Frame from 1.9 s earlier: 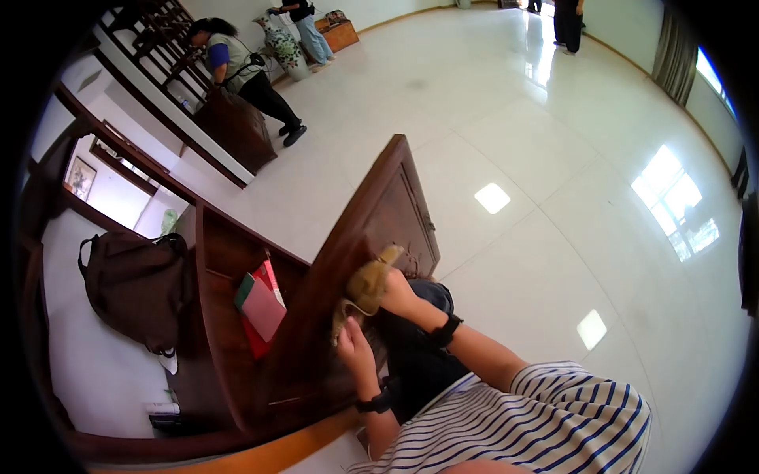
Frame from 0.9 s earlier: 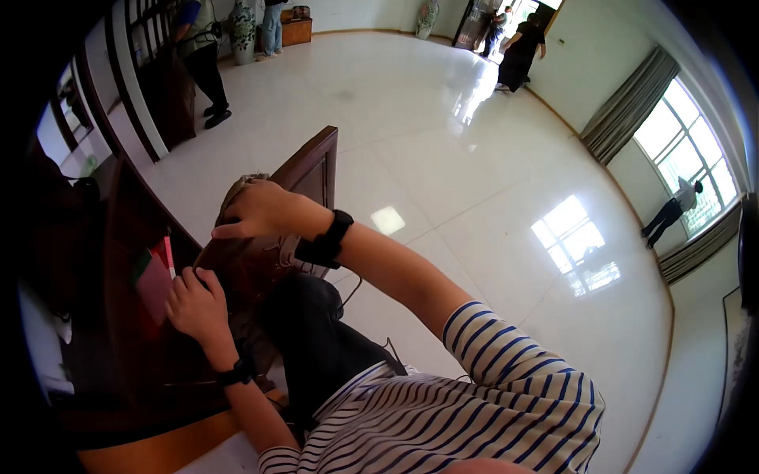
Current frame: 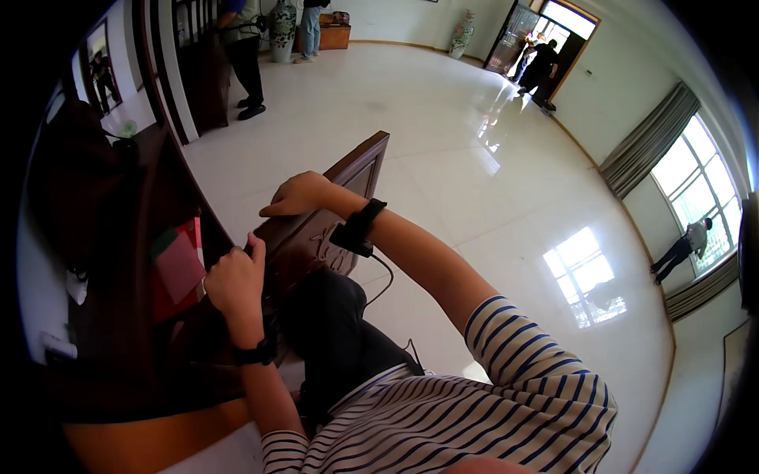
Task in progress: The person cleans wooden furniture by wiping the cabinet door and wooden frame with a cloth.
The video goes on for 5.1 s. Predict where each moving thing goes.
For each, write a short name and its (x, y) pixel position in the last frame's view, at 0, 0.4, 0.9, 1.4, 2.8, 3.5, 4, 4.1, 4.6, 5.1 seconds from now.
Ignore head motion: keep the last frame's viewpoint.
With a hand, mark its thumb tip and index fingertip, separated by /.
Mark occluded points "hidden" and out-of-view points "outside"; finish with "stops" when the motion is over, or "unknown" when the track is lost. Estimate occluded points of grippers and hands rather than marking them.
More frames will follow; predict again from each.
tan cleaning cloth: (266, 204) (254, 215) (250, 222) hidden hidden (282, 200) (282, 238) (284, 239) (271, 267) (272, 265)
left hand: (246, 237)/(237, 268) (247, 232)/(235, 257) (252, 224)/(240, 244) (311, 179)/(290, 204) (282, 226)/(237, 250) (273, 231)/(242, 227) (259, 260)/(252, 240) (262, 266)/(255, 248) (269, 317)/(268, 296) (316, 322)/(306, 315)
right hand: (265, 217)/(282, 210) (258, 191)/(266, 197) (261, 206)/(265, 208) (317, 159)/(322, 164) (278, 198)/(288, 193) (270, 225)/(281, 228) (276, 283)/(291, 270) (286, 287)/(296, 270) (299, 334)/(297, 311) (312, 274)/(313, 248)

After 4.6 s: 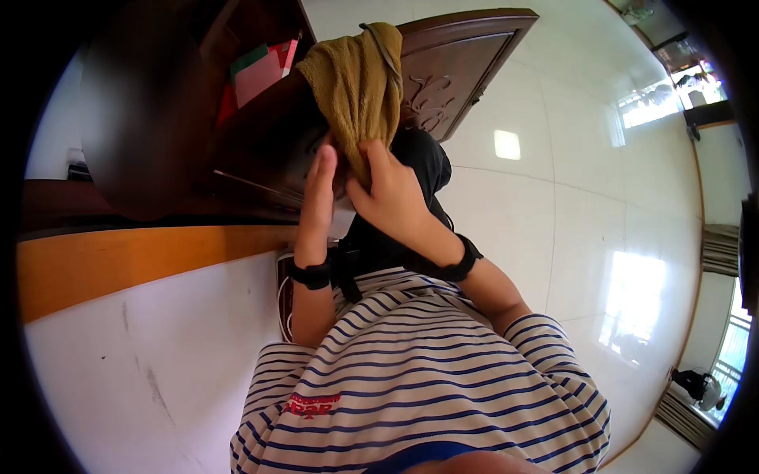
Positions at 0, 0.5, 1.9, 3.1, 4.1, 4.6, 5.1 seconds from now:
tan cleaning cloth: (355, 91) (357, 91) (371, 59) (453, 52) (348, 95) (287, 104) (371, 78)
left hand: (327, 145)/(339, 125) (380, 172)/(374, 161) (318, 54)/(297, 53) (452, 56)/(423, 35) (345, 94)/(316, 67) (290, 118)/(258, 92) (361, 81)/(334, 45)
right hand: (354, 177)/(364, 151) (401, 117)/(414, 90) (393, 7)/(394, 9) (464, 26)/(474, 32) (353, 60)/(373, 62) (298, 72)/(321, 68) (372, 45)/(387, 46)

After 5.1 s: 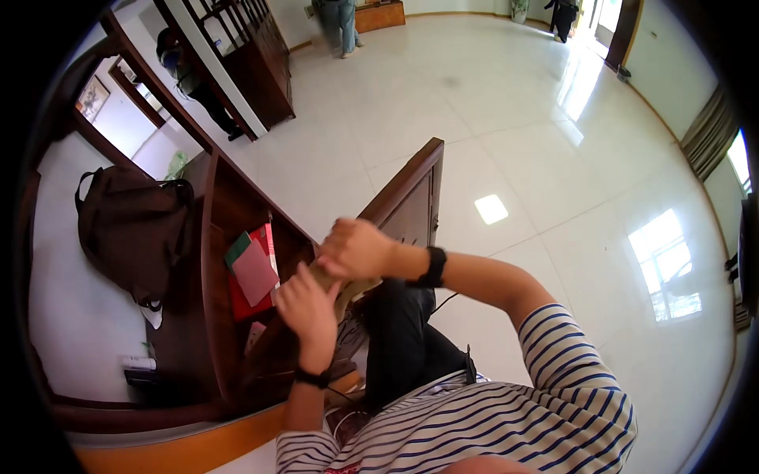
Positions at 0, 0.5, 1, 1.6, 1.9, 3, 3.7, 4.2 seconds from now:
tan cleaning cloth: (336, 283) (357, 249) (354, 248) (353, 277) (364, 277) (343, 325) (340, 331) (378, 352)
left hand: (330, 282)/(298, 265) (353, 285)/(332, 253) (321, 258)/(314, 255) (329, 307)/(323, 291) (343, 285)/(351, 269) (318, 318)/(313, 294) (336, 367)/(277, 323) (346, 359)/(338, 345)
right hand: (324, 261)/(334, 255) (368, 222)/(366, 207) (373, 227)/(384, 212) (383, 257)/(380, 248) (384, 236)/(380, 227) (358, 307)/(363, 315) (405, 324)/(395, 305) (403, 336)/(395, 319)

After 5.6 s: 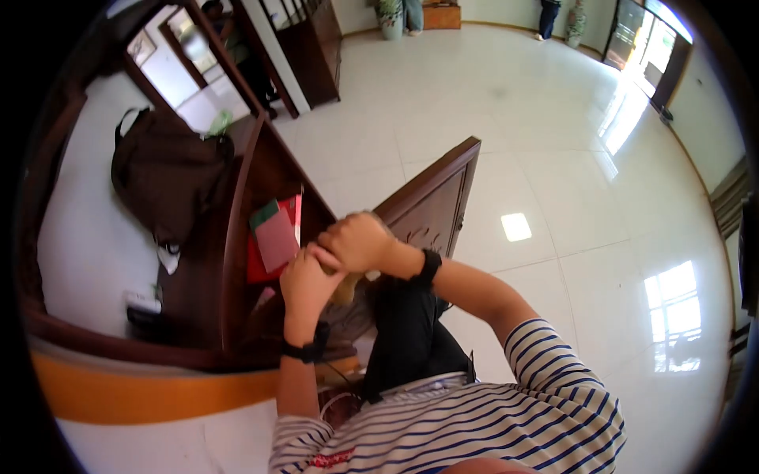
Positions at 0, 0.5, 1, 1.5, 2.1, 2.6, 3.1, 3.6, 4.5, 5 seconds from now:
tan cleaning cloth: (345, 283) (395, 249) (474, 175) (482, 198) (483, 174) (437, 167) (305, 317) (260, 330) (474, 140) (489, 178)
left hand: (347, 268)/(320, 258) (390, 231)/(365, 216) (474, 168)/(454, 153) (473, 167)/(471, 153) (476, 175)/(474, 151) (424, 201)/(429, 173) (294, 309)/(284, 287) (260, 334)/(246, 319) (470, 157)/(469, 139) (485, 192)/(484, 173)
right hand: (315, 252)/(339, 246) (378, 211)/(387, 207) (466, 143)/(463, 145) (479, 153)/(481, 144) (482, 148)/(484, 143) (443, 171)/(441, 164) (293, 295)/(303, 279) (259, 331)/(255, 309) (481, 142)/(478, 137) (500, 167)/(508, 170)

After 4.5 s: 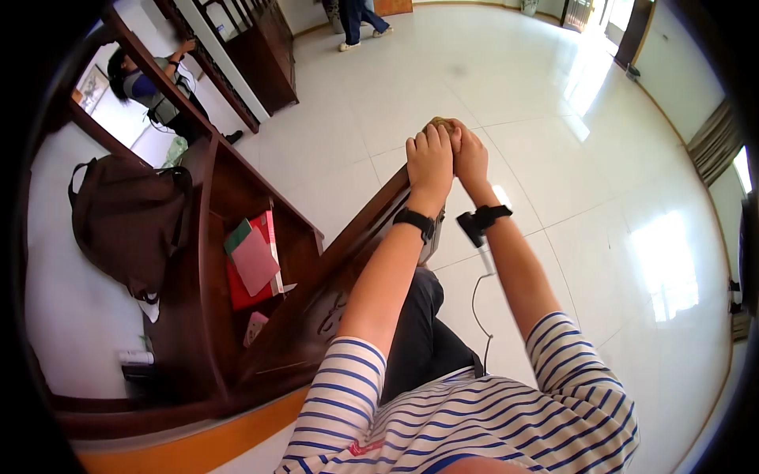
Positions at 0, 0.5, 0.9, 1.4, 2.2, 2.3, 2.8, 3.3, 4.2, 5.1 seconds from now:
tan cleaning cloth: (442, 127) (465, 167) (417, 269) (419, 299) (429, 292) (430, 293) (384, 268) (359, 290) (371, 308) (364, 333)
left hand: (441, 146)/(437, 127) (463, 184)/(459, 163) (408, 277)/(399, 255) (440, 329)/(405, 285) (404, 303)/(406, 278) (405, 305)/(408, 280) (345, 277)/(349, 248) (296, 292)/(313, 250) (286, 343)/(289, 329) (241, 382)/(243, 362)
right hand: (450, 128)/(447, 123) (476, 153)/(485, 155) (430, 281)/(423, 275) (431, 311)/(419, 291) (441, 318)/(438, 302) (441, 318)/(440, 302) (410, 315)/(403, 291) (402, 316)/(396, 269) (420, 217)/(397, 220) (458, 273)/(429, 259)

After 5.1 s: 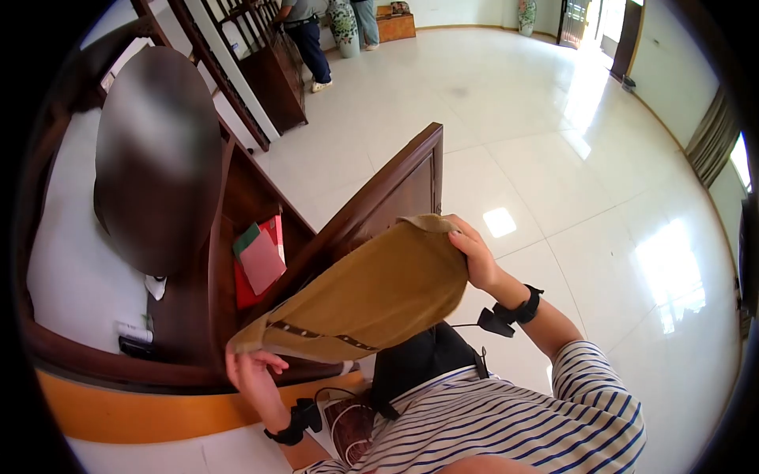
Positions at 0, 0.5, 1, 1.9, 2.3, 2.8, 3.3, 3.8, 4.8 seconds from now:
tan cleaning cloth: (362, 293) (345, 240) (322, 220) (336, 255) (279, 301) (332, 342) (330, 302) (365, 294) (393, 225)
left hand: (238, 347)/(242, 329) (286, 275)/(278, 272) (266, 277)/(260, 263) (313, 259)/(300, 254) (277, 319)/(275, 307) (323, 356)/(315, 349) (333, 317)/(324, 310) (365, 310)/(356, 297) (376, 270)/(362, 250)
right hand: (449, 231)/(423, 224) (375, 187)/(365, 180) (355, 155)/(348, 147) (336, 204)/(346, 203) (283, 315)/(275, 283) (340, 337)/(326, 329) (347, 293)/(335, 281) (379, 295)/(368, 278) (433, 203)/(428, 183)

